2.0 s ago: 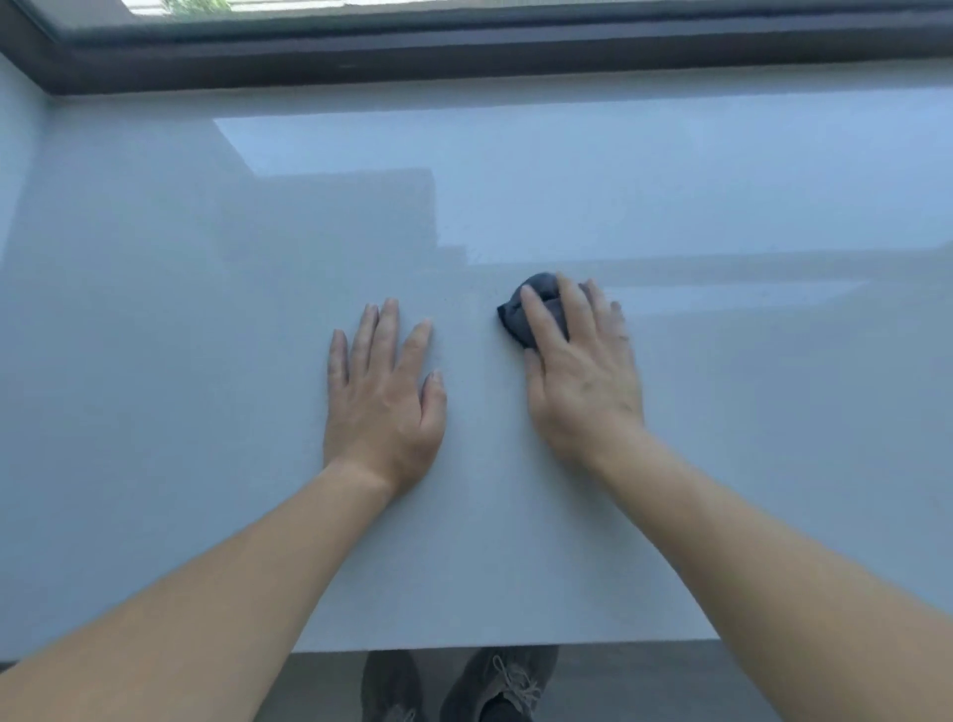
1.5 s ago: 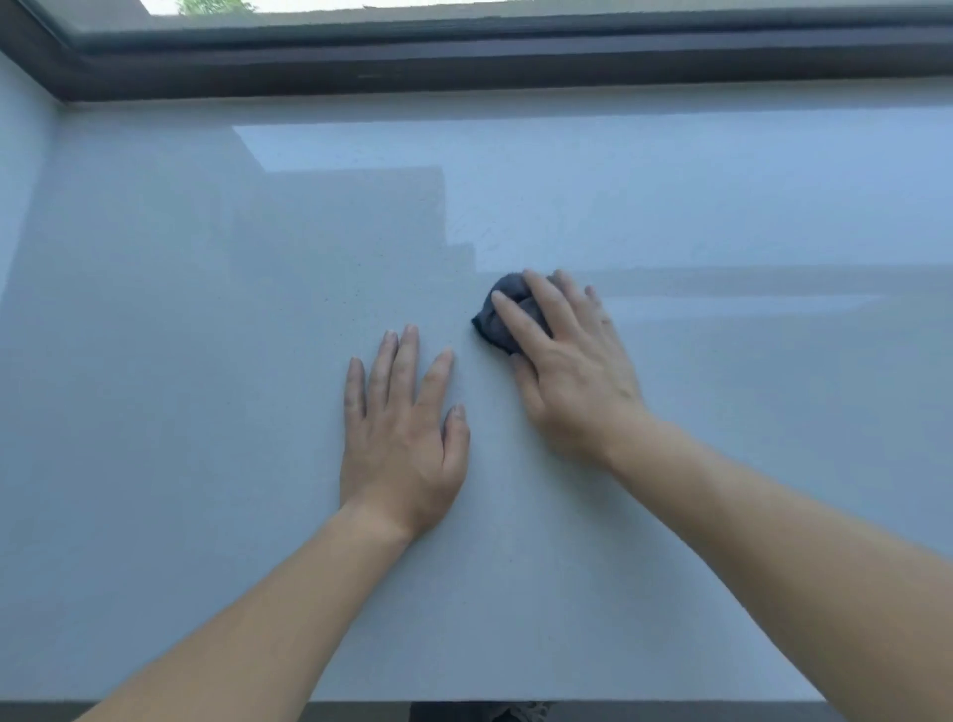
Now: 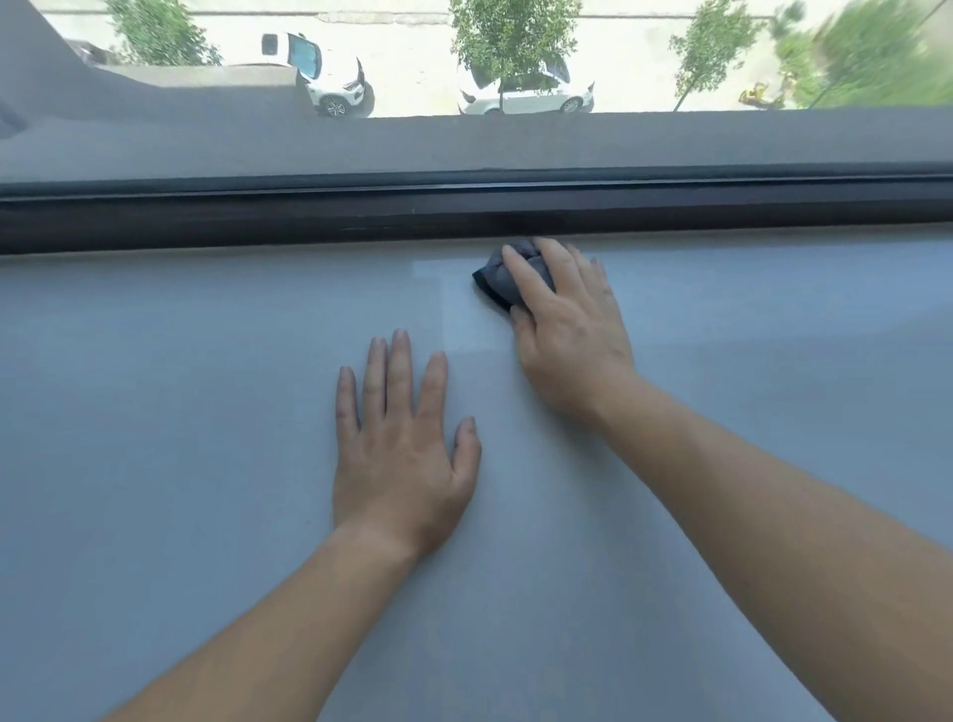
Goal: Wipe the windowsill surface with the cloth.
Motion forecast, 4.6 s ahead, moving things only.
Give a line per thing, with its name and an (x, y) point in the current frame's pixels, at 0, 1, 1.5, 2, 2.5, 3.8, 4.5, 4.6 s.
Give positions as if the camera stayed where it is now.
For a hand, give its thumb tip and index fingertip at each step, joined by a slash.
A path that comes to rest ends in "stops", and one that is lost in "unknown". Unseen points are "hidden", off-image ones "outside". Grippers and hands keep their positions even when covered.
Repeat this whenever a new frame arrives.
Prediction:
dark gray cloth: (518, 277) (697, 288) (687, 347) (676, 455) (660, 587) outside (792, 605) (903, 485)
left hand: (461, 419)/(429, 353) (460, 419)/(427, 360) (522, 588)/(480, 506) (521, 591)/(480, 508) (522, 588)/(479, 505) (637, 683)/(613, 598) (672, 631)/(623, 541) (673, 631)/(623, 541)
right hand: (523, 305)/(519, 247) (692, 317)/(697, 261) (680, 383)/(678, 320) (671, 505)/(660, 436) (665, 641)/(649, 564) outside (819, 643)/(794, 572) (888, 527)/(894, 457)

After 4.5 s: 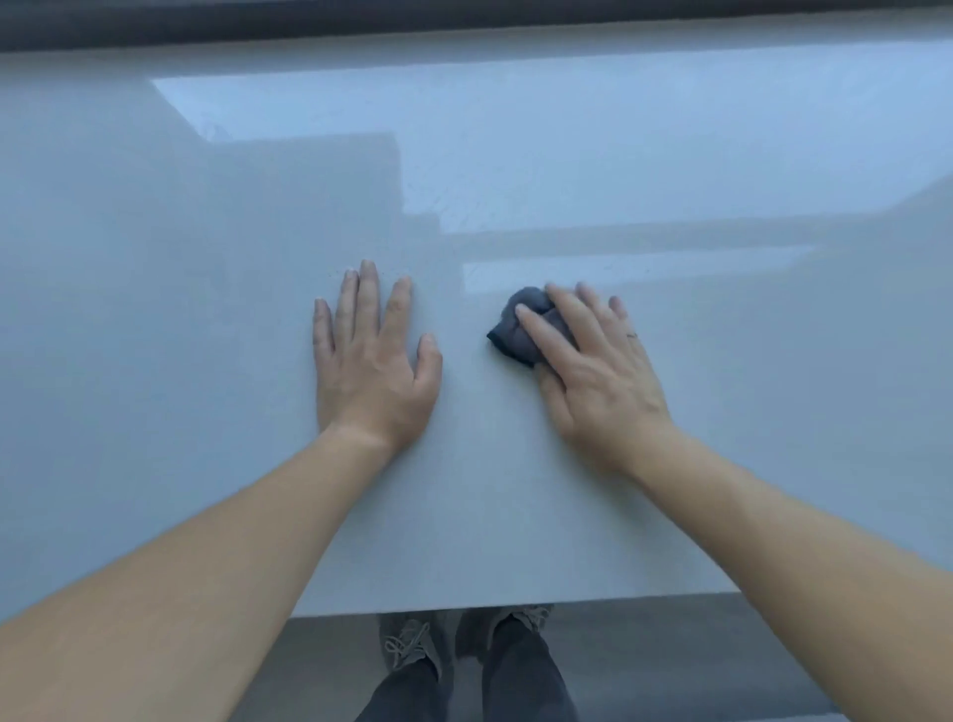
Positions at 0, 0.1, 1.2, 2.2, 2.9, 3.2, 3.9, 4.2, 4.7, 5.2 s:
dark gray cloth: (533, 327) (643, 234) (490, 148) (605, 76) (688, 73) (618, 173) (673, 180) (708, 194) (710, 262) (699, 330)
left hand: (421, 334)/(396, 276) (422, 335)/(398, 277) (437, 151)/(422, 112) (440, 150)/(424, 115) (519, 222)/(500, 200) (554, 293)/(526, 246) (555, 297)/(526, 246) (561, 296)/(531, 241) (550, 331)/(535, 296) (547, 428)/(521, 368)
right hand: (552, 357)/(536, 301) (628, 270)/(641, 213) (499, 185)/(482, 134) (600, 105)/(603, 58) (682, 98)/(692, 50) (631, 201)/(613, 153) (670, 216)/(666, 163) (706, 223)/(708, 169) (705, 294)/(710, 235) (685, 366)/(692, 306)

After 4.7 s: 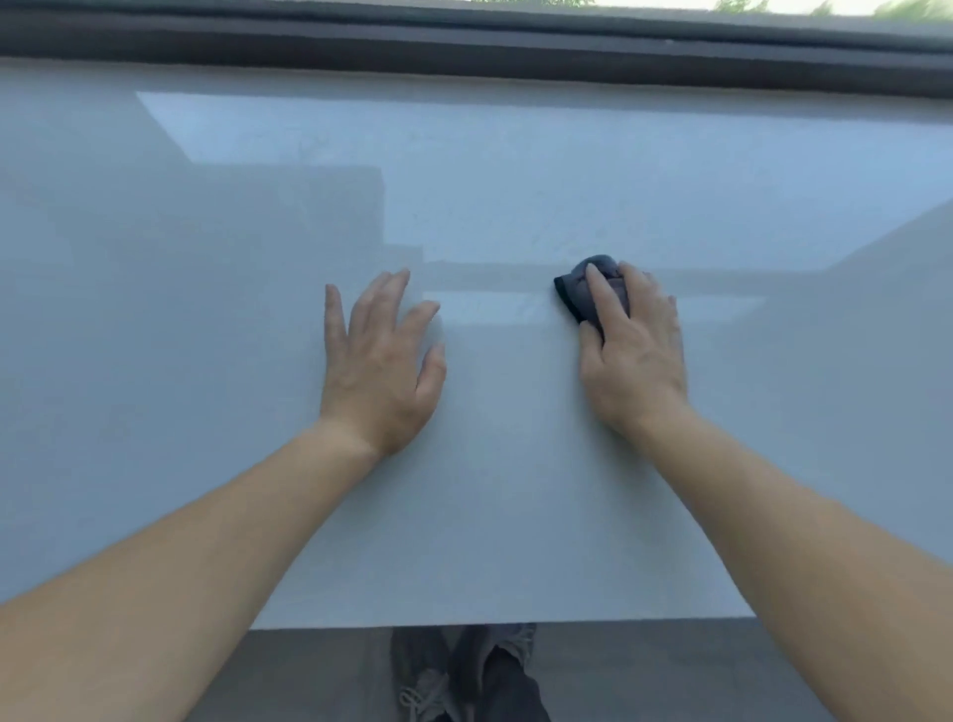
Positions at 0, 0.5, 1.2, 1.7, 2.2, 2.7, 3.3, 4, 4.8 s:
dark gray cloth: (596, 293) (579, 356) (539, 538) (678, 464) (708, 352) (686, 251) (594, 215) (707, 99) (731, 135)
left hand: (431, 347)/(426, 314) (421, 443)/(408, 383) (435, 451)/(420, 390) (539, 414)/(514, 358) (539, 400)/(513, 363) (548, 381)/(518, 331) (533, 201)/(517, 156) (541, 202)/(522, 160) (660, 277)/(633, 239)
right hand: (590, 323)/(597, 268) (565, 390)/(574, 333) (550, 584)/(528, 519) (689, 505)/(679, 445) (705, 388)/(708, 331) (670, 283)/(677, 227) (605, 249)/(582, 206) (700, 120)/(711, 77) (734, 160)/(731, 117)

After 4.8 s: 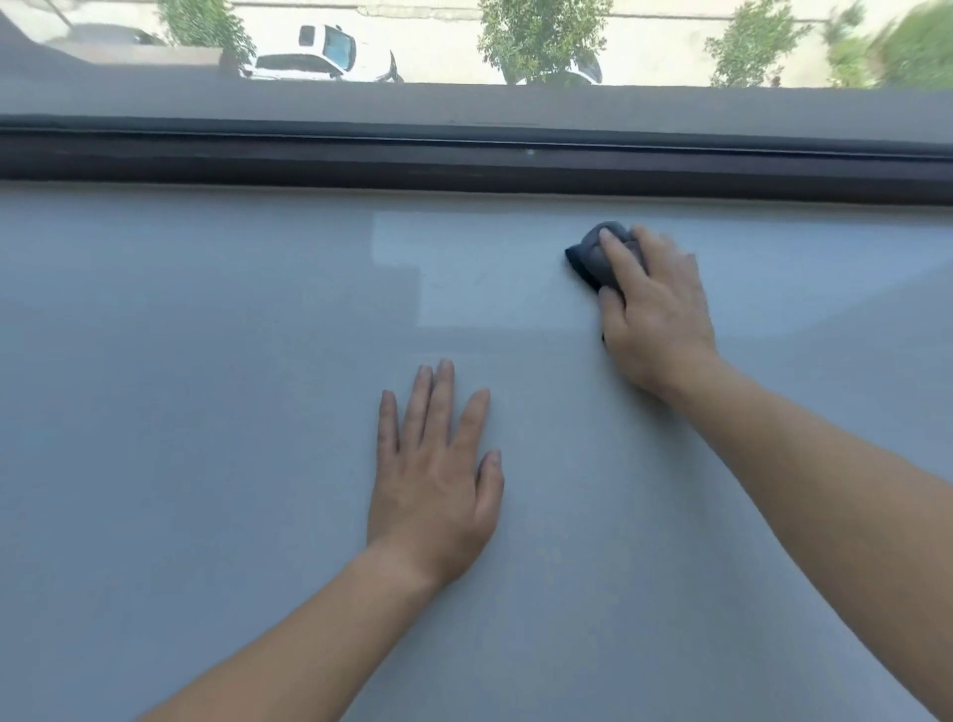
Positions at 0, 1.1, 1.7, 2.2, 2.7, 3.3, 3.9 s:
dark gray cloth: (608, 259) (561, 462) (586, 524) (636, 620) (707, 719) (713, 711) (700, 508)
left hand: (490, 452)/(477, 390) (481, 451)/(480, 386) (447, 644)/(421, 549) (441, 648)/(423, 551) (463, 678)/(443, 570) (598, 647)/(569, 551) (598, 643)/(570, 552)
right hand: (609, 290)/(610, 237) (571, 509)/(555, 442) (595, 569)/(586, 497) (632, 669)/(633, 589) outside/(705, 681) outside/(709, 681) (719, 547)/(699, 478)

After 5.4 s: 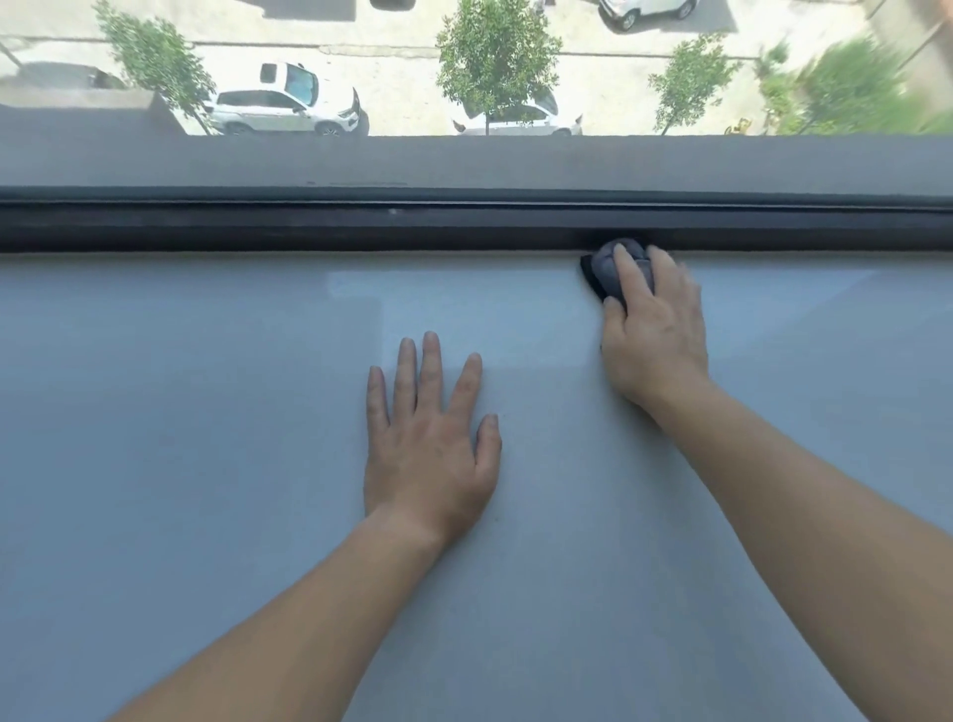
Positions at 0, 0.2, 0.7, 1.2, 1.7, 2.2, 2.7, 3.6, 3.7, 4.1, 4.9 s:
dark gray cloth: (622, 274) (620, 300) (724, 299) (739, 367) (692, 486) (675, 657) outside outside outside (852, 685) (782, 529)
left hand: (485, 415)/(468, 351) (483, 415)/(464, 350) (483, 413)/(464, 350) (494, 421)/(467, 365) (577, 614)/(541, 526) (576, 614)/(542, 524) (584, 628)/(556, 548) (733, 698)/(712, 611) (722, 665)/(689, 578) (733, 673)/(691, 578) (728, 665)/(684, 578)
right hand: (616, 299)/(628, 249) (630, 326)/(624, 278) (716, 321)/(727, 274) (729, 399)/(738, 345) (692, 536)/(689, 463) (692, 719)/(666, 638) outside outside outside outside/(850, 654) (800, 578)/(768, 507)

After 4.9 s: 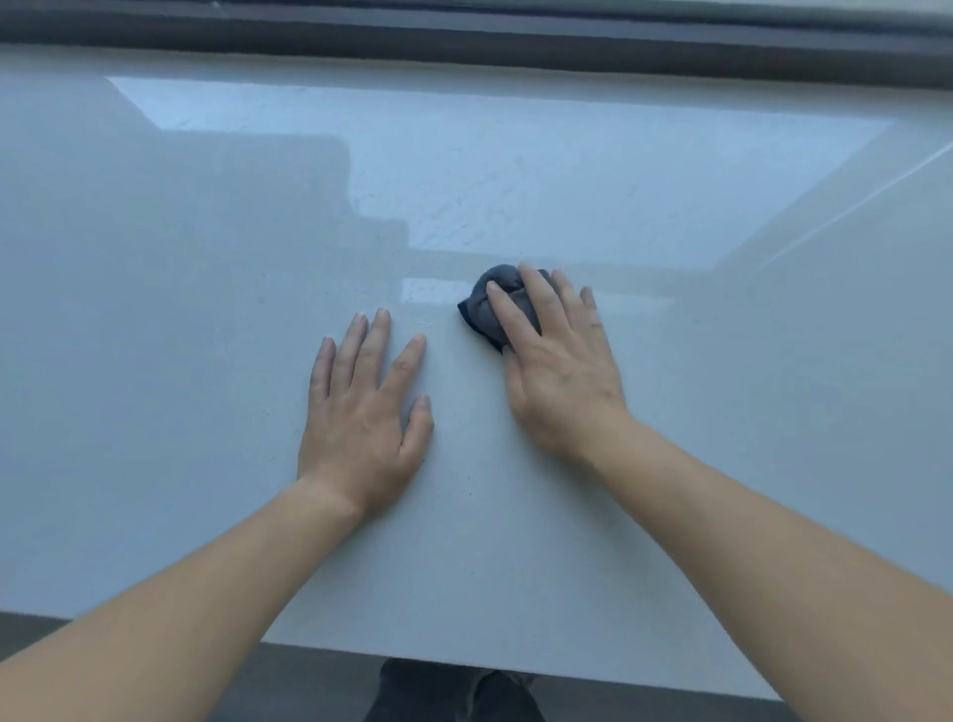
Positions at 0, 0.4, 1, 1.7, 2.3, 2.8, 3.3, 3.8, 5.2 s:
dark gray cloth: (506, 307) (506, 251) (552, 122) (661, 109) (632, 192) (689, 235) (706, 259) (682, 348) (734, 557)
left hand: (419, 397)/(411, 337) (431, 311)/(424, 262) (473, 212)/(459, 163) (473, 212)/(459, 163) (496, 248)/(487, 217) (544, 371)/(522, 311) (540, 369)/(516, 304) (541, 367)/(519, 304) (618, 488)/(615, 413)
right hand: (517, 351)/(497, 286) (515, 293)/(503, 235) (559, 152)/(557, 100) (647, 139)/(664, 88) (647, 225)/(639, 174) (687, 270)/(689, 212) (701, 294)/(710, 236) (666, 386)/(683, 322) (720, 596)/(743, 529)

